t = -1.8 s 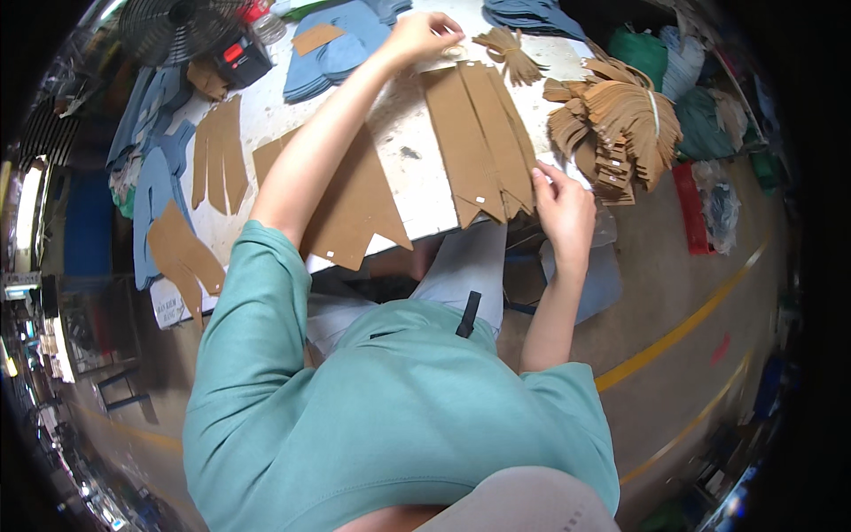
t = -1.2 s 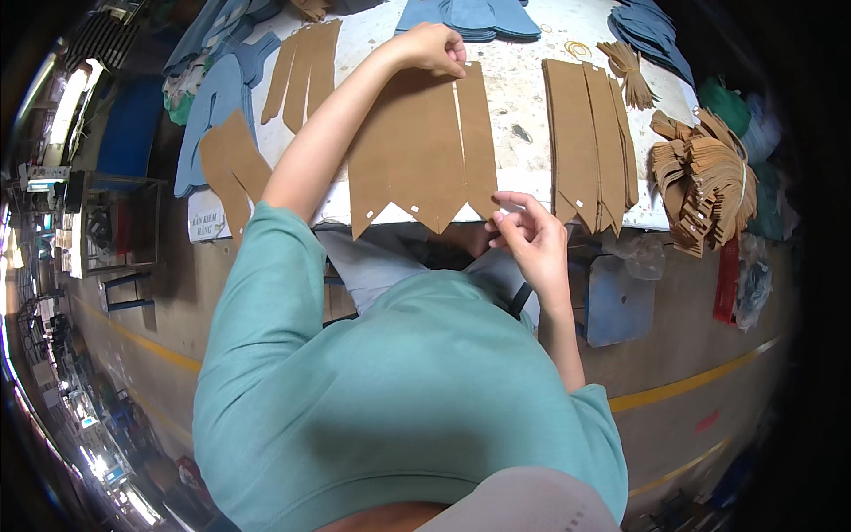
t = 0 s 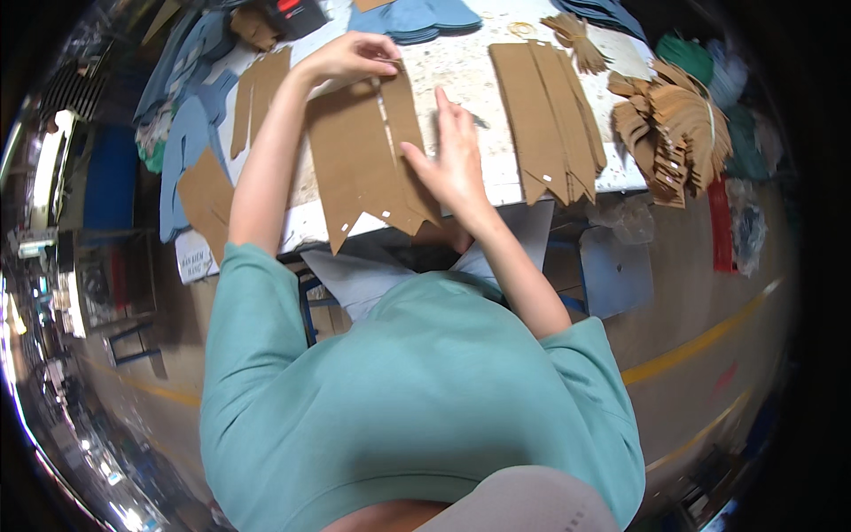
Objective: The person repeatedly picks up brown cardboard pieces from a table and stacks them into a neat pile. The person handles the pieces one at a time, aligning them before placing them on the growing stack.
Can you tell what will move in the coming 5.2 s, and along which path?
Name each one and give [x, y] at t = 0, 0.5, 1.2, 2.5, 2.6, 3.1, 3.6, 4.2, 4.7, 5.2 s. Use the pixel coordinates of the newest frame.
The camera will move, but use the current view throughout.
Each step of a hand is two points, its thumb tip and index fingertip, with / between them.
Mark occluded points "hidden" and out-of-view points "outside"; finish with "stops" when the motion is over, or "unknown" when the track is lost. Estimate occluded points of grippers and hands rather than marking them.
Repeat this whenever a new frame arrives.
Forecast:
medium pointed brown strip: [406, 133] [540, 92] [568, 113] stops
medium pointed brown strip: [408, 140] [542, 96] [568, 125] hidden hidden hidden hidden hidden hidden hidden
wide slant-cut brown strip: [374, 157] [374, 157] [374, 157] [335, 165] [335, 163] [343, 128] [514, 109] stops
wide slant-cut brown strip: [335, 170] [335, 170] [335, 170] [335, 170] [335, 170] [341, 137] [511, 116] [526, 123] hidden hidden
wide slant-cut brown strip: [219, 184] [219, 184] [219, 184] [219, 184] [219, 184] [219, 184] [219, 184] [219, 184] [219, 184] [228, 205]
left hand: [392, 74]/[395, 63] [495, 11]/[494, 3] [486, 21]/[476, 17] [322, 100]/[321, 94] [323, 100]/[322, 92] [334, 81]/[334, 67] [494, 37]/[489, 34] [493, 40]/[481, 28] [250, 184]/[247, 181] [277, 240]/[263, 233]
right hand: [410, 146]/[441, 92] [557, 166]/[562, 140] [578, 210]/[566, 214] [368, 229]/[360, 224] [370, 232]/[363, 227] [351, 163]/[354, 120] [530, 174]/[532, 155] [549, 197]/[549, 185] [499, 119]/[498, 104] [382, 161]/[377, 155]

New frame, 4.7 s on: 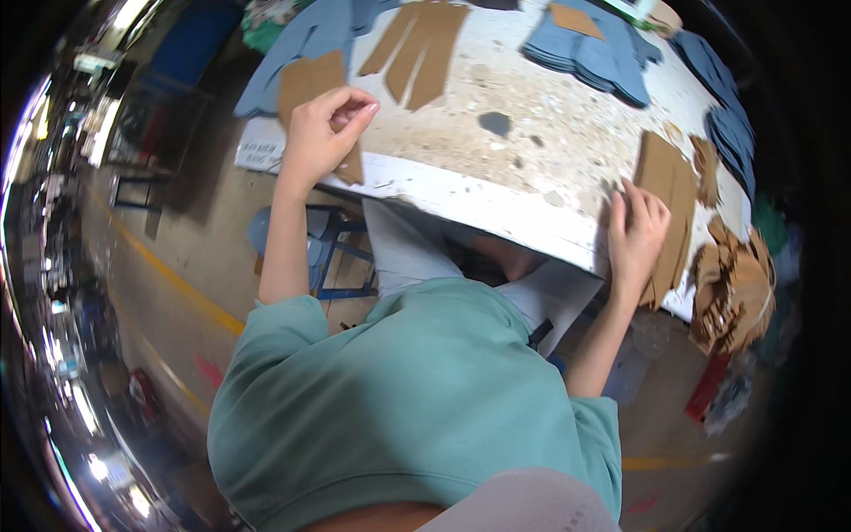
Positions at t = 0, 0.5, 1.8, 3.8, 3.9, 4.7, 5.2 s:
wide slant-cut brown strip: [332, 82] [334, 116] [552, 162] [520, 146] [521, 146] [518, 166] [518, 166]
wide slant-cut brown strip: [296, 88] [296, 88] [283, 110] [477, 147] stops
medium pointed brown strip: hidden [434, 56] [434, 56] [436, 50] [437, 49] [474, 136] [559, 174]
left hand: [378, 111]/[375, 106] [365, 177]/[354, 163] [260, 91]/[253, 78] [428, 96]/[421, 86] [428, 98]/[420, 87] [410, 70]/[404, 69] [405, 73]/[388, 66]
right hand: [622, 197]/[627, 183] [512, 168]/[510, 159] [561, 179]/[560, 149] [497, 178]/[497, 171] [496, 179]/[496, 171] [482, 139]/[481, 103] [567, 190]/[572, 159]

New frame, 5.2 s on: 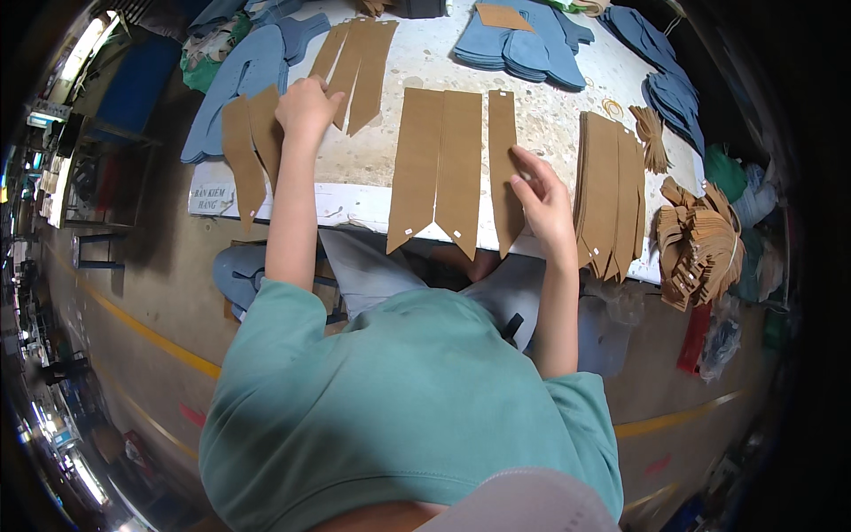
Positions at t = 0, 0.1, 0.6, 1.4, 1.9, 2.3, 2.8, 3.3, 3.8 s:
medium pointed brown strip: [368, 77] [368, 77] [368, 77] [368, 77] [374, 74] [447, 178] [532, 174] [523, 182] [522, 180]
left hand: [341, 96]/[324, 92] [342, 96]/[323, 93] [347, 96]/[320, 87] [338, 94]/[328, 85] [366, 88]/[373, 77] [457, 232]/[475, 225] [465, 241]/[475, 226] [436, 204]/[436, 177] [462, 233]/[466, 192]
right hand: [514, 185]/[514, 153] [516, 197]/[517, 166] [499, 228]/[513, 183] [502, 196]/[502, 176] [498, 173]/[492, 154] [458, 167]/[444, 148] [536, 172]/[540, 139] [534, 205]/[538, 173] [525, 166]/[530, 145]

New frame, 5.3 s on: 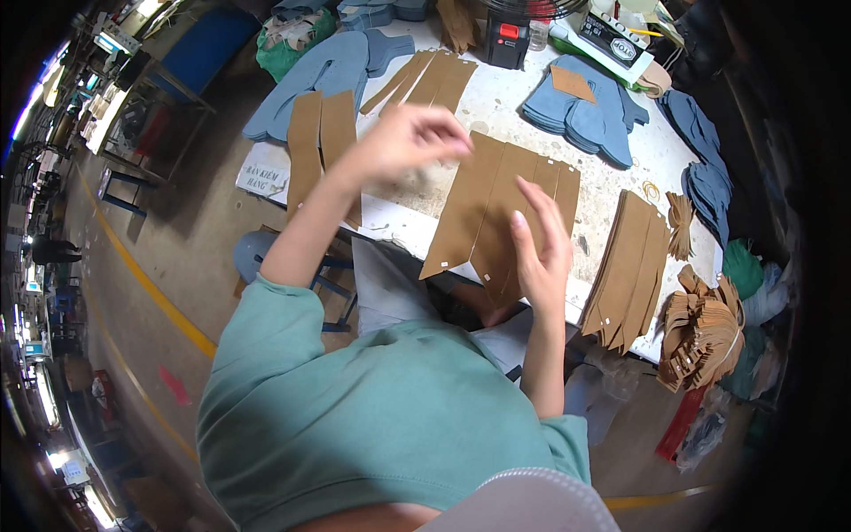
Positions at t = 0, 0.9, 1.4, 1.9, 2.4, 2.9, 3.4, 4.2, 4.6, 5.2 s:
thin brown strip: [423, 162] [491, 222] [490, 222] [490, 222] [490, 222] [490, 222] [494, 222] [629, 269] [679, 277] [658, 276]
thin brown strip: hidden [404, 81] [407, 81] [406, 89] [470, 246] [485, 237] [492, 225] [618, 264] [674, 272] [653, 272]
left hand: [454, 151]/[459, 145] [388, 114]/[374, 109] [391, 115]/[378, 112] [409, 124]/[400, 123] [429, 216]/[428, 216] [420, 209]/[419, 205] [431, 188]/[433, 180] [643, 236]/[645, 225] [683, 221]/[679, 213] [662, 211]/[661, 198]
right hand: [514, 218]/[518, 187] [565, 237]/[566, 227] [561, 241]/[561, 231] [549, 229]/[547, 214] [516, 263]/[507, 250] [546, 268]/[553, 259] [550, 245]/[553, 239] [631, 249]/[645, 216] [663, 317]/[667, 302] [644, 320]/[648, 320]

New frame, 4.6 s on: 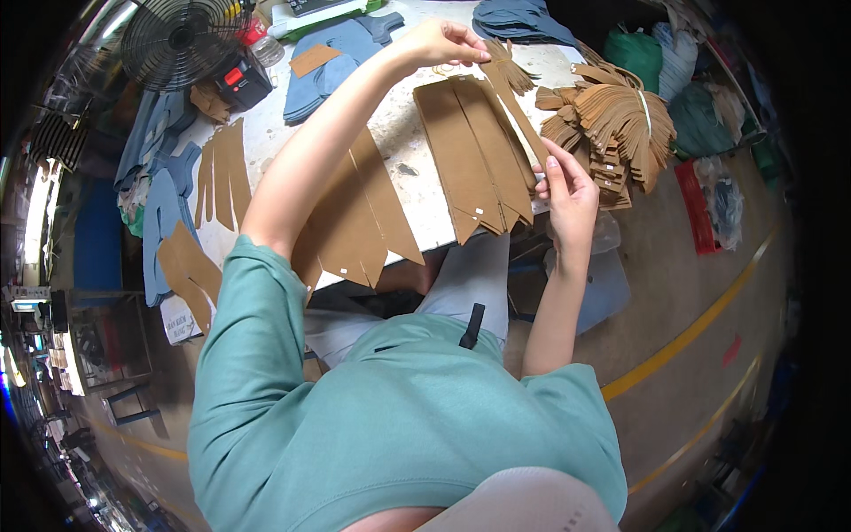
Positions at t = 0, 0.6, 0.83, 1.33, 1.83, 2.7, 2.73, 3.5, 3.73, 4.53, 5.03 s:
wide slant-cut brown strip: [335, 226] [335, 226] [335, 226] [335, 226] [335, 226] [335, 226] [335, 226] [335, 226] [335, 226] [298, 229] [305, 225]
wide slant-cut brown strip: [307, 262] [307, 262] [307, 262] [307, 262] [307, 262] [307, 262] [307, 262] [307, 262] [307, 262] [307, 262] [303, 233]
medium pointed brown strip: [363, 217] [363, 217] [363, 217] [363, 217] [363, 217] [442, 143] [460, 141] [490, 154] hidden hidden hidden
medium pointed brown strip: [386, 199] [386, 199] [386, 199] [383, 188] [358, 203] [443, 137] [460, 135] [491, 141] stops
thin brown strip: [516, 109] [506, 127] [513, 138] hidden hidden hidden hidden hidden hidden hidden hidden
thin brown strip: [516, 109] [506, 127] [513, 130] stops
left hand: [487, 61]/[481, 58] [476, 71]/[469, 63] [389, 67]/[387, 54] [365, 134]/[361, 121] [332, 133]/[336, 121] [403, 70]/[406, 61] [417, 63]/[419, 57] [405, 60]/[399, 52] [308, 127]/[306, 124] [274, 165]/[277, 158] [289, 164]/[284, 158]
right hand: [544, 156]/[538, 139] [533, 175]/[541, 170] [510, 208]/[512, 206] [405, 233]/[404, 205] [386, 245]/[380, 223] [476, 200]/[477, 188] [495, 194]/[495, 185] [509, 228]/[512, 223] [395, 280]/[388, 257] [332, 291]/[323, 286] [337, 289]/[327, 282]

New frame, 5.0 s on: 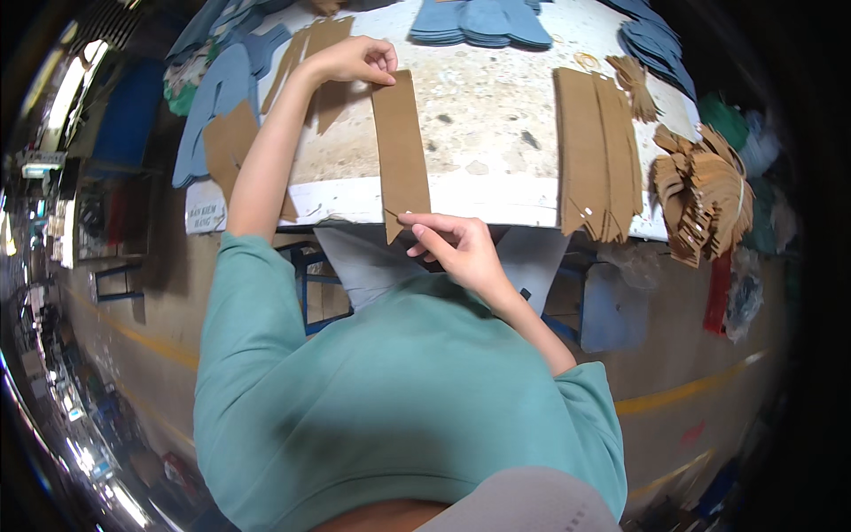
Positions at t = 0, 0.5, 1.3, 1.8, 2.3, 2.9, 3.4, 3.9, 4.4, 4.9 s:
wide slant-cut brown strip: [400, 149] [581, 143] stops
wide slant-cut brown strip: [400, 157] [582, 149] [583, 133] hidden hidden hidden hidden hidden hidden hidden
wide slant-cut brown strip: [246, 130] [246, 130] [246, 130] [253, 158] [256, 161] [318, 174] [450, 141] [448, 142] [423, 143] [427, 143]
wide slant-cut brown strip: [221, 157] [221, 157] [221, 157] [221, 157] [221, 157] [228, 166] [214, 176] [365, 126] [379, 149] [379, 150]
left hand: [395, 81]/[390, 73] [572, 64]/[570, 57] [372, 92]/[369, 85] [295, 192]/[278, 196] [285, 194]/[281, 195] [237, 182]/[219, 185] [191, 173]/[171, 164] [349, 131]/[351, 102] [370, 185]/[366, 154] [337, 140]/[325, 127]
right hand: [416, 229]/[405, 218] [596, 224]/[585, 209] [576, 160]/[577, 162] [448, 155]/[449, 153] [437, 158]/[437, 151] [345, 173]/[320, 147] [481, 152]/[474, 125] [482, 159]/[476, 131] [441, 170]/[436, 135] [458, 138]/[458, 112]

